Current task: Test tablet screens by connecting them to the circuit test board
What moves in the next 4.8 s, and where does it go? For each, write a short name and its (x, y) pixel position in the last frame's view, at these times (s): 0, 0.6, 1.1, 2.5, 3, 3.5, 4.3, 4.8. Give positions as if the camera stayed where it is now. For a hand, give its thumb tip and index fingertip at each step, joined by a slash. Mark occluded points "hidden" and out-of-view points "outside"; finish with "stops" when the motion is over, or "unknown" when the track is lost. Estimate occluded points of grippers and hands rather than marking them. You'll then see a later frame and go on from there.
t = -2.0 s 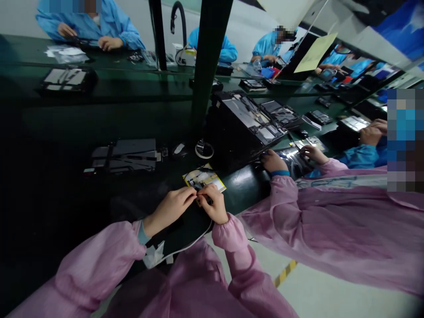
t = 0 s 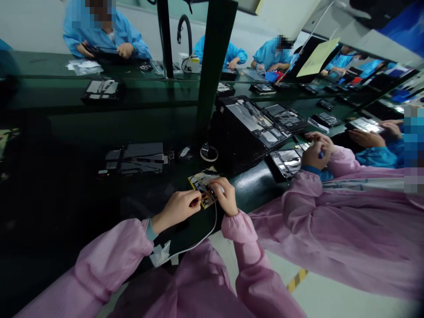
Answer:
black tablet: (151, 201) (151, 201) (144, 215) (170, 205) (162, 204) (147, 211) (161, 203) (161, 201)
left hand: (197, 201)/(198, 204) (199, 199)/(204, 188) (82, 247)/(85, 230) unknown
right hand: (213, 185)/(206, 184) (207, 179)/(203, 176) (219, 190)/(213, 182) (181, 223)/(187, 210) (184, 224)/(184, 207) (188, 220)/(186, 209) (194, 219)/(207, 202) (196, 216)/(204, 200)

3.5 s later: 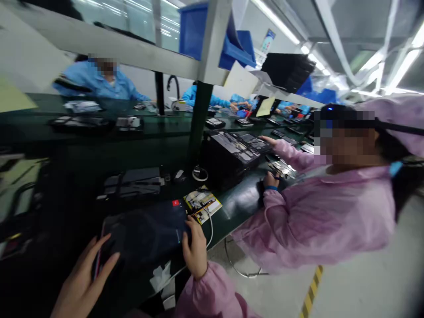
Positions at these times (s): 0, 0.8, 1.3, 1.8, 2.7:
black tablet: (144, 234) (158, 225) (158, 223) (159, 221) (156, 222)
left hand: (111, 257)/(108, 238) (111, 217)/(128, 217) (115, 210)/(132, 207) (114, 210)/(128, 207) (110, 210)/(118, 207)
right hand: (186, 235)/(184, 224) (193, 232)/(203, 214) (194, 228)/(200, 213) (194, 229)/(197, 212) (173, 220)/(170, 203)

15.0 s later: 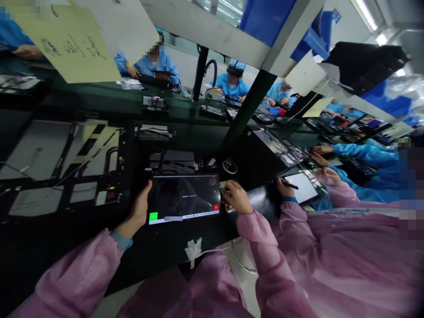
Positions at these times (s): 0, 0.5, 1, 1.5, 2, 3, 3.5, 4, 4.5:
black tablet: hidden hidden (186, 195) (184, 194) (183, 194) (179, 199) (180, 198) stops
clear protective screen film: hidden hidden (186, 195) (184, 194) (183, 194) (173, 195) (233, 227) (244, 247) (253, 235)
right hand: (228, 192)/(225, 190) (156, 234)/(149, 218) (180, 239)/(170, 232) (185, 222)/(175, 215) (180, 222)/(171, 210) (171, 184)/(163, 187) (256, 209)/(252, 210) (279, 234)/(278, 233) (281, 204)/(281, 205)

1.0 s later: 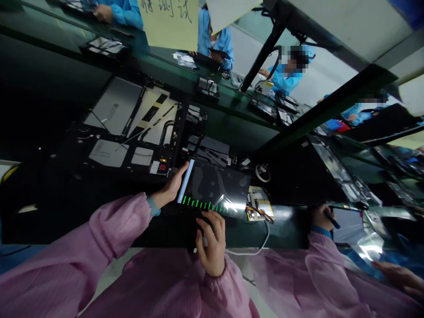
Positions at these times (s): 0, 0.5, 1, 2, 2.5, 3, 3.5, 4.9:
clear protective screen film: (215, 189) (214, 188) (214, 188) (207, 186) (260, 242) (272, 272) (282, 262) (208, 192)
left hand: (190, 162)/(197, 167) (189, 162)/(198, 166) (190, 162)/(198, 167) (186, 160)/(190, 159) unknown
right hand: (202, 231)/(195, 221) (210, 216)/(204, 206) (206, 214)/(202, 200) (208, 175)/(199, 175) (298, 238)/(289, 236) (333, 287)/(329, 284) (336, 249)/(335, 249) (227, 214)/(222, 204)

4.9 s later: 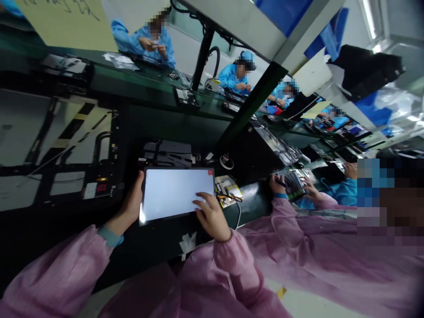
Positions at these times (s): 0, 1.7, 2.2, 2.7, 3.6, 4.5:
black tablet: (178, 193) hidden hidden (159, 202) (168, 197) (168, 197)
test cable with orange and black connector wires: (229, 197) (230, 194) (231, 192) (250, 207) (246, 208) (225, 192)
clear protective screen film: (178, 193) hidden hidden (159, 202) (168, 197) (168, 197)
right hand: (199, 207)/(192, 200) (227, 186)/(225, 183) (229, 186)/(225, 180) (241, 205)/(237, 205) (235, 213)/(232, 215) (219, 190)/(220, 189)

